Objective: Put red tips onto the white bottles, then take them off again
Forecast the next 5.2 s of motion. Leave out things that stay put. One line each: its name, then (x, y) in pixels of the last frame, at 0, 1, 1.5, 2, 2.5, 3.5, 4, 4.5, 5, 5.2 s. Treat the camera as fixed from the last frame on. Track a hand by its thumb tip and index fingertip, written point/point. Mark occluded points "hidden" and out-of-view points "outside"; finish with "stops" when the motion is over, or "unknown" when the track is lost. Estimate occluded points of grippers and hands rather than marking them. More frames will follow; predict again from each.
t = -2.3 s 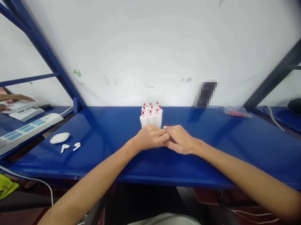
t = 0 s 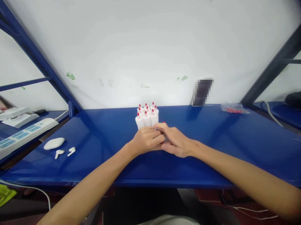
white nozzle cap: hidden hidden hidden (173, 116) (166, 122) (169, 134) (171, 132) (174, 130) (176, 128) (178, 124)
left hand: (169, 142)/(158, 143) (167, 141)/(159, 139) (165, 147)/(153, 142) (164, 141)/(158, 139) (161, 133)/(165, 133) (164, 132)/(166, 129) (164, 134)/(169, 129) (164, 133)/(168, 130) (156, 127)/(161, 125) (156, 127)/(161, 125)
right hand: (160, 147)/(152, 130) (162, 140)/(149, 127) (174, 119)/(169, 114) (169, 117)/(167, 111) (163, 126)/(163, 113) (166, 123)/(163, 118) (164, 133)/(166, 132) (166, 133)/(163, 127) (173, 121)/(173, 117) (176, 119)/(174, 122)

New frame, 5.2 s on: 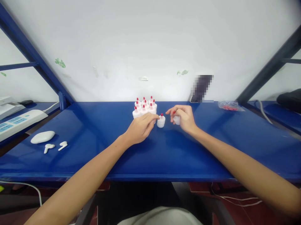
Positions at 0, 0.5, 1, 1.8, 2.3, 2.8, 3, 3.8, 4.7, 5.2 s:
white nozzle cap: (161, 122) (161, 122) (161, 122) (161, 122) (161, 122) (161, 122) (161, 122) (165, 135) (168, 132) (163, 128)
white nozzle cap: (177, 119) (171, 116) (166, 116) (159, 116) (160, 117) (159, 118) (158, 117) (166, 131) (166, 129) (161, 125)
white nozzle cap: hidden hidden hidden hidden hidden hidden (152, 120) (157, 116) (158, 116) (160, 117)
small red tip: (167, 113) (164, 108) (163, 109) (158, 108) hidden hidden hidden hidden hidden hidden
small red tip: hidden hidden (152, 124) (153, 126) (149, 124) (152, 121) (153, 119) (159, 112) (159, 111) (158, 114)
left hand: (154, 121)/(160, 120) (157, 124)/(159, 122) (156, 125)/(159, 124) (156, 125)/(159, 125) (154, 123)/(158, 115) (154, 125)/(158, 113) (154, 124)/(157, 110) (164, 128)/(165, 126) (164, 132)/(172, 123) (158, 125)/(163, 122)
right hand: (174, 114)/(172, 117) (167, 107)/(162, 110) (165, 109)/(161, 109) (161, 111)/(156, 109) (163, 111)/(157, 108) (160, 112)/(159, 110) (158, 111)/(158, 108) (171, 118)/(164, 112) (173, 115)/(165, 111) (162, 123)/(159, 115)

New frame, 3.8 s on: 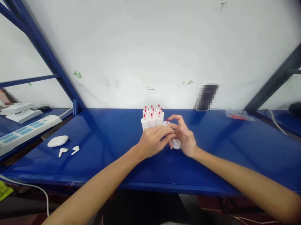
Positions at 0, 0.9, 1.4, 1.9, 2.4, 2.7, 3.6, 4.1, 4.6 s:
white nozzle cap: (176, 144) (179, 141) (173, 137) (169, 134) (166, 131) (166, 132) (165, 140) (168, 133) (166, 134)
white nozzle cap: (175, 140) (175, 138) (170, 134) (167, 130) (167, 127) (166, 128) (166, 135) (171, 129) (168, 131)
white nozzle cap: (166, 124) (167, 125) (169, 126) (169, 124) (168, 122) (168, 124) (168, 130) (176, 124) (171, 128)
small red tip: (168, 121) (169, 120) (167, 123) (168, 120) (169, 117) (168, 118) (167, 122) (178, 118) (173, 123)
left hand: (173, 136)/(174, 134) (172, 140)/(180, 132) (167, 133)/(172, 130) (165, 131)/(172, 124) (152, 120)/(151, 125) (160, 124)/(156, 132) (165, 129)/(164, 125) (170, 136)/(171, 119) (174, 139)/(173, 121)
right hand: (180, 127)/(172, 121) (182, 124)/(174, 120) (171, 131)/(168, 124) (166, 132)/(167, 130) (167, 124)/(169, 121) (166, 128)/(167, 121) (166, 141)/(163, 129) (167, 137)/(171, 123) (165, 139)/(166, 127)

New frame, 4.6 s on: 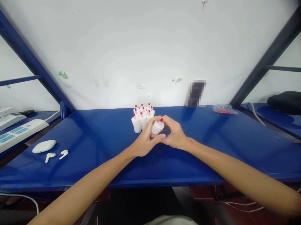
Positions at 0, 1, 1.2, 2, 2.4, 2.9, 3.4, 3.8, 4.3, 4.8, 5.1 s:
white nozzle cap: (155, 131) (152, 144) hidden hidden hidden hidden hidden hidden hidden hidden hidden
white nozzle cap: (157, 128) (154, 139) (155, 140) (148, 144) (158, 141) (156, 136) (155, 135) (153, 139) (153, 139) (154, 139) (155, 136)
white nozzle cap: (159, 125) (156, 134) (157, 137) (154, 142) (162, 140) (160, 131) (170, 122) stops
small red tip: (161, 119) (156, 127) (160, 132) hidden hidden (163, 136) (163, 136) (163, 136) (163, 133) (162, 136) (162, 138)
left hand: (163, 135)/(162, 117) (155, 123)/(162, 134) (157, 125)/(158, 140) (159, 147)/(156, 147) (169, 143)/(161, 148) (162, 125)/(159, 139) (164, 135)/(160, 135) (160, 141)/(155, 142) (159, 142)/(154, 142) (160, 142)/(155, 142) (161, 140)/(159, 135)
right hand: (155, 136)/(155, 124) (158, 138)/(156, 132) (160, 135)/(160, 135) (164, 128)/(173, 137) (164, 135)/(167, 137) (167, 130)/(168, 132) (171, 120)/(175, 123) (166, 134)/(166, 134) (165, 133)/(165, 135) (162, 131)/(165, 136) (168, 122)/(168, 121)

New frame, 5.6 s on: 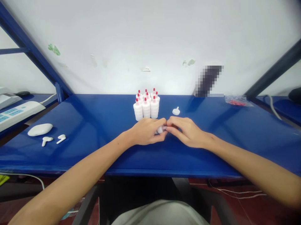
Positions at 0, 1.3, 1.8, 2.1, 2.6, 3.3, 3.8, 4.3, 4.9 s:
white nozzle cap: (160, 130) (160, 129) (182, 105) (179, 108) (182, 115) (182, 103) (179, 107) (180, 106) (190, 130)
white nozzle cap: (176, 111) (176, 111) (176, 111) (176, 111) (176, 111) (176, 111) (176, 111) (176, 111) (181, 122)
small red tip: hidden hidden hidden (162, 123) (166, 117) (167, 124) (165, 122) stops
left hand: (166, 132)/(163, 130) (166, 133)/(163, 127) (164, 122)/(157, 126) (160, 121)/(157, 130) (162, 124)/(168, 119) (164, 127)/(167, 125) (161, 125)/(165, 124) (161, 124)/(164, 123) (162, 120)/(158, 127)
right hand: (168, 127)/(172, 132) (171, 127)/(172, 128) (185, 104)/(187, 110) (181, 104)/(183, 109) (180, 115)/(181, 110) (183, 106)/(178, 100) (178, 110)/(173, 102) (178, 110)/(175, 101) (174, 111)/(176, 115)

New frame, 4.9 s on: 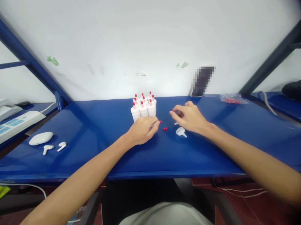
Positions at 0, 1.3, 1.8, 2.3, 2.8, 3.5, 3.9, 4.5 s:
white nozzle cap: (153, 125) (154, 127) (153, 127) (154, 128) (154, 131) (158, 133) hidden hidden
white nozzle cap: (181, 131) (181, 131) (181, 121) (181, 110) (178, 112) stops
white nozzle cap: (178, 123) hidden (181, 124) (181, 113) (177, 115) stops
small red tip: (160, 122) (162, 124) (162, 124) (162, 125) (163, 130) (165, 130) hidden hidden
left hand: (159, 122)/(156, 129) (160, 125)/(155, 131) (159, 126)/(156, 131) (160, 126)/(156, 132) (162, 133)/(159, 134) (162, 134)/(160, 134) (162, 129)/(160, 130) (161, 131)/(159, 133)
right hand: (170, 113)/(173, 116) (179, 123)/(183, 127) (178, 121)/(183, 127) (180, 105)/(183, 112) (178, 111)/(186, 119) (164, 131)/(170, 134) (165, 124)/(171, 134) (163, 129)/(169, 137)

